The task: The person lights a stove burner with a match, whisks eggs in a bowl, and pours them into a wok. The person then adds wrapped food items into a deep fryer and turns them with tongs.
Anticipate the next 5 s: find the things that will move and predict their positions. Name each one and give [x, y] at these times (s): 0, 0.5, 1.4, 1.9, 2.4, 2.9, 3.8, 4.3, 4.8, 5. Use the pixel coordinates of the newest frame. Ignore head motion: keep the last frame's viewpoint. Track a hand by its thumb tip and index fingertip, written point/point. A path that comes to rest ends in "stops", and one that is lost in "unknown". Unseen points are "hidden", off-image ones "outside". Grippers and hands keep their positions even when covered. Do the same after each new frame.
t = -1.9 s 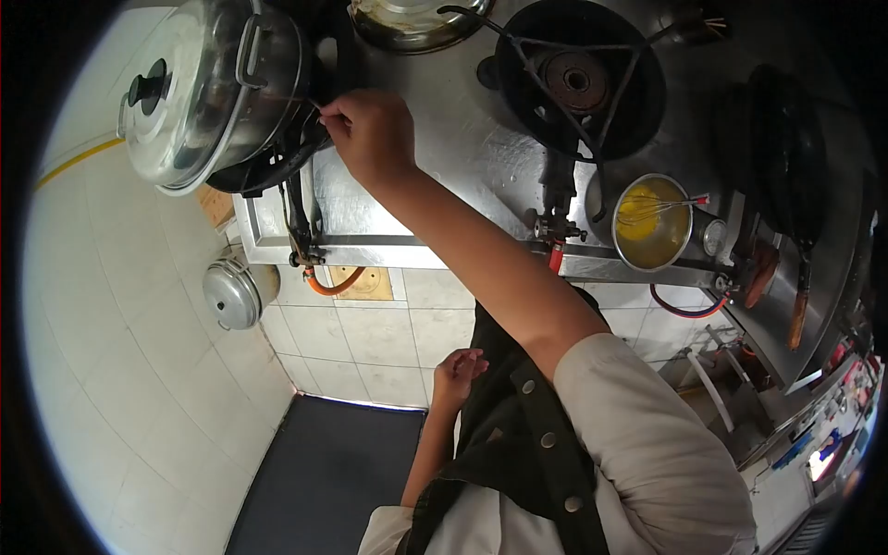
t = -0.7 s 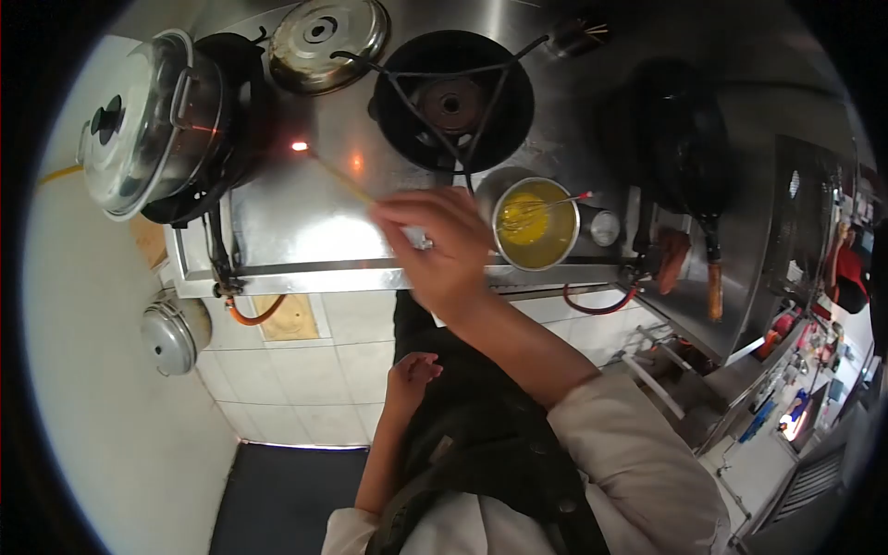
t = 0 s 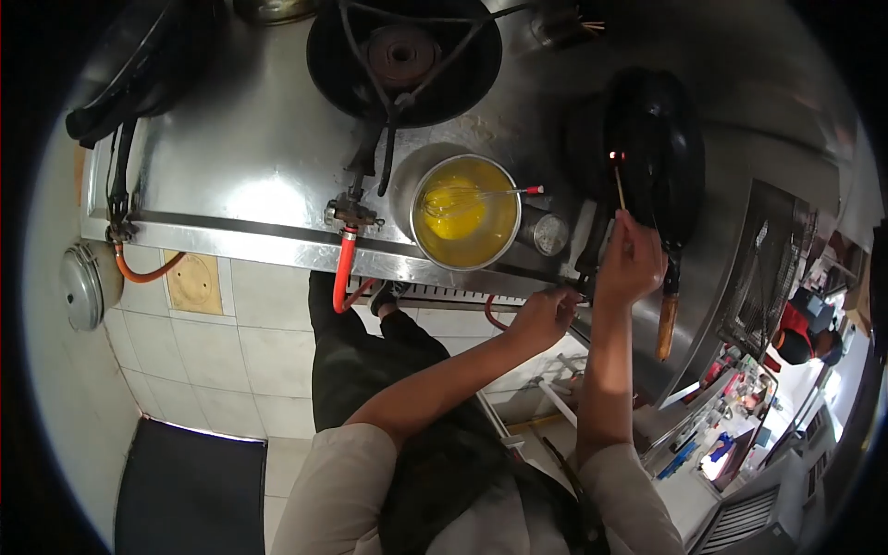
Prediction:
thin wooden lighting stick: [619, 190] [608, 158] [607, 140] [604, 138] [604, 138] [703, 233] outside outside hidden hidden
left hand: [572, 311]/[575, 299] [568, 305]/[568, 284] [567, 296]/[565, 292] [567, 300]/[562, 298] [567, 306]/[561, 297] [543, 347]/[544, 331] [249, 326]/[252, 328] [218, 310]/[222, 312] [235, 344]/[236, 333] [266, 363]/[263, 351]
right hand: [621, 221]/[624, 216] [620, 182]/[619, 179] [612, 167]/[614, 162] [607, 167]/[611, 163] [612, 163]/[614, 159] [735, 335]/[740, 337] outside outside [608, 311]/[632, 283] [706, 380]/[731, 376]

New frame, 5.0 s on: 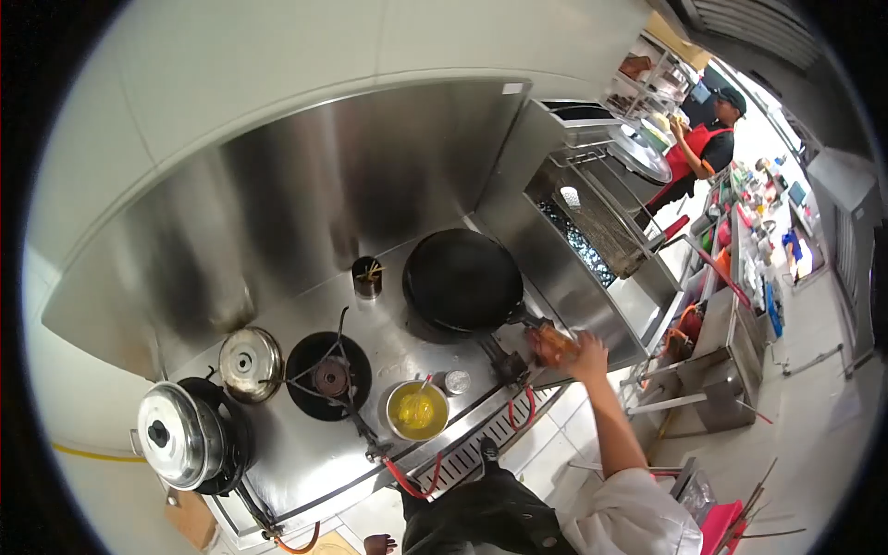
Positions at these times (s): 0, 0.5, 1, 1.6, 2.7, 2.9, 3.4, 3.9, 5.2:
black wok with wooden handle: [465, 282] [479, 281] [488, 283] [623, 292] [631, 292] [629, 291] [739, 331] [776, 310] [750, 245]
long metal spatula: hidden hidden hidden hidden hidden [783, 241] [780, 332] [765, 307] [662, 246]
left hand: [394, 538]/[390, 536] [502, 501]/[498, 505] [498, 526]/[497, 530] [570, 392]/[569, 393] [577, 359]/[575, 366] [566, 389]/[562, 388] [683, 454]/[675, 450] [729, 396]/[721, 396] [720, 331]/[717, 337]
right hand: [561, 358]/[577, 333] [553, 359]/[561, 353] [549, 362]/[548, 364] [704, 277]/[704, 273] [755, 238]/[751, 236] [790, 280]/[789, 276] [782, 361]/[783, 356] [773, 335]/[773, 328] [667, 242]/[665, 242]

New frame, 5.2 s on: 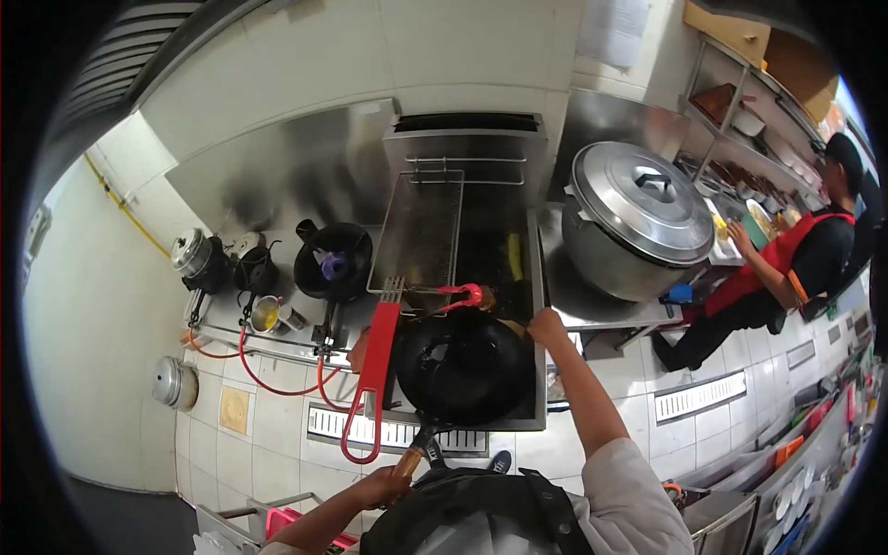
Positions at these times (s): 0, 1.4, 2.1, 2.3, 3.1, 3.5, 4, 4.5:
black wok with wooden handle: [462, 369] [415, 385] [412, 379] [406, 379] [411, 376] [404, 377] [405, 378] [422, 378]
right hand: [533, 328]/[537, 329] [563, 355]/[563, 342] [538, 329]/[539, 328] [561, 347]/[559, 338] [537, 324]/[537, 324] [561, 358]/[562, 346] [528, 332]/[532, 326] [568, 383]/[566, 366]

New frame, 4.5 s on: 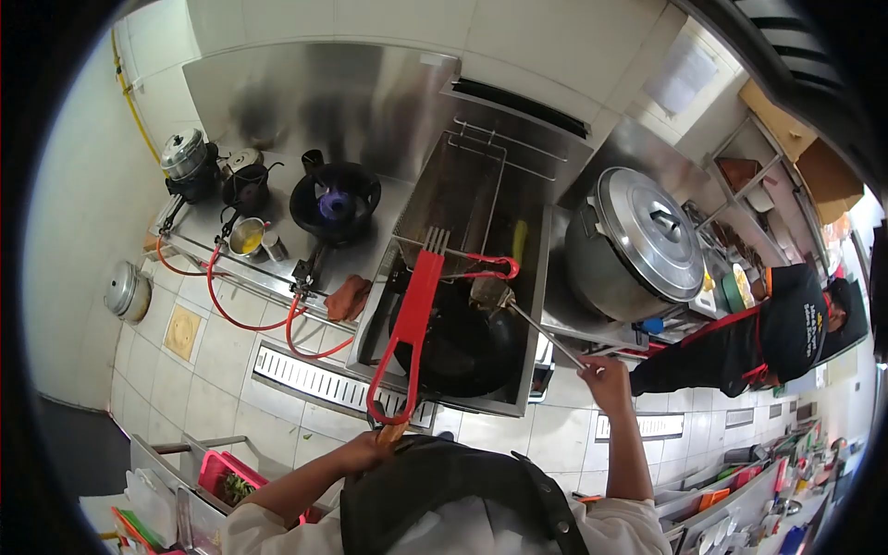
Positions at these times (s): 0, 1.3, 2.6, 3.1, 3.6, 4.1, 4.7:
black wok with wooden handle: [462, 340] [360, 362] [325, 186] stops
long metal spatula: [534, 325] [458, 392] [294, 199] [309, 188] [325, 183] [293, 185] [299, 167]
left hand: [394, 454]/[396, 450] [367, 532]/[362, 522] [260, 247]/[258, 246] [271, 248]/[270, 249] [244, 256]/[258, 273] [200, 318]/[197, 325] [196, 274]/[199, 271]
right hand: [581, 375]/[583, 358] [522, 432]/[517, 422] [287, 245]/[291, 232] [301, 219]/[305, 205] [313, 217]/[318, 204] [282, 212]/[290, 207] [289, 191]/[301, 175]

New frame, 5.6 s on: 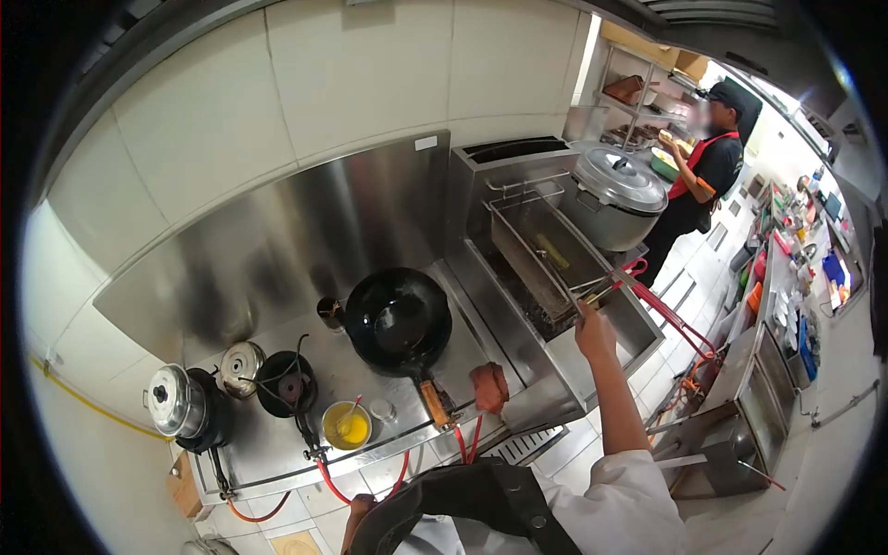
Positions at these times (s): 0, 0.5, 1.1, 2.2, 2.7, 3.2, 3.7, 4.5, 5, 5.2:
steel mixing bowl: [347, 425] [347, 425] [347, 425] [323, 439] [312, 446] [313, 454] [313, 446] [311, 438] stops
wire whisk with red tip: [351, 413] [351, 413] [351, 413] [342, 436] [349, 432] [352, 439] [342, 441] [347, 438] [334, 434] [331, 421]
left hand: [375, 494]/[374, 496] [363, 513]/[367, 515] [358, 496]/[358, 495] [310, 456]/[308, 453] [298, 466]/[297, 465] [299, 472]/[297, 473] [296, 464]/[294, 463] [296, 456]/[294, 452] [299, 453]/[298, 448] [296, 449]/[295, 444]
right hand: [579, 323]/[584, 305] [579, 323]/[593, 297] [396, 441]/[393, 428] [337, 435]/[336, 431] [340, 439]/[343, 435] [346, 446]/[347, 444] [332, 444]/[333, 442] [346, 435]/[346, 432] [335, 430]/[331, 427] [337, 420]/[335, 416]

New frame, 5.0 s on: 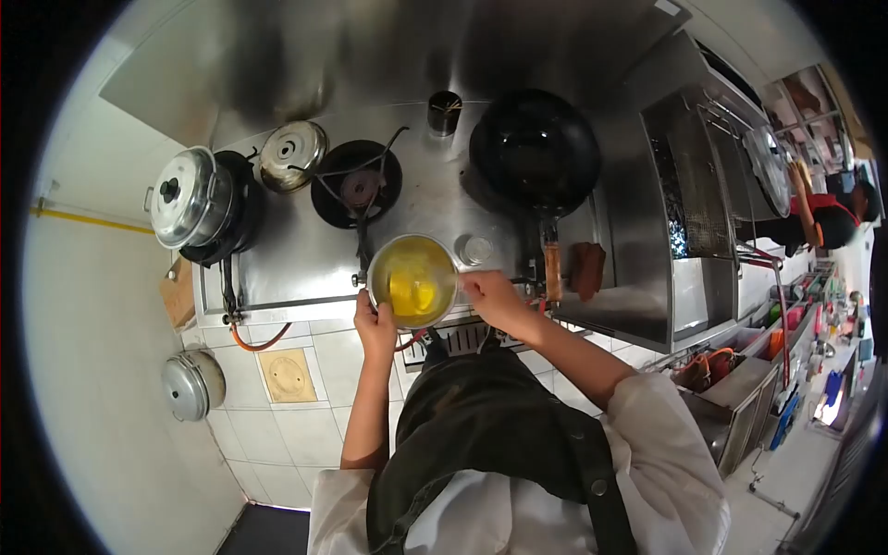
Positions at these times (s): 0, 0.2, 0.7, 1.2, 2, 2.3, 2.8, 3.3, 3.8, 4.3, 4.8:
steel mixing bowl: [412, 282] [439, 280] [510, 280] [674, 252] [728, 116] [764, 108] [809, 101] [833, 127] [837, 138] [828, 142] [809, 131]
wire whisk with red tip: [436, 280] [443, 261] [446, 295] [473, 252] [633, 130] [670, 115] [708, 87] [713, 91] [717, 99] [724, 91] [709, 86]
left hand: [381, 301]/[380, 292] [382, 298]/[382, 290] [384, 295]/[382, 296] [386, 272]/[381, 279] [566, 132]/[569, 126] [597, 105]/[607, 103] [679, 70]/[691, 72] [700, 84]/[710, 87] [704, 75]/[714, 79] [708, 79]/[718, 83] [704, 69]/[711, 71]
right hand: [465, 287]/[456, 279] [473, 273]/[466, 264] [462, 295]/[450, 291] [480, 265]/[477, 265] [624, 154]/[618, 141] [659, 142]/[658, 125] [704, 111]/[703, 94] [707, 115]/[707, 100] [714, 126]/[714, 109] [723, 122]/[725, 106] [716, 111]/[710, 108]

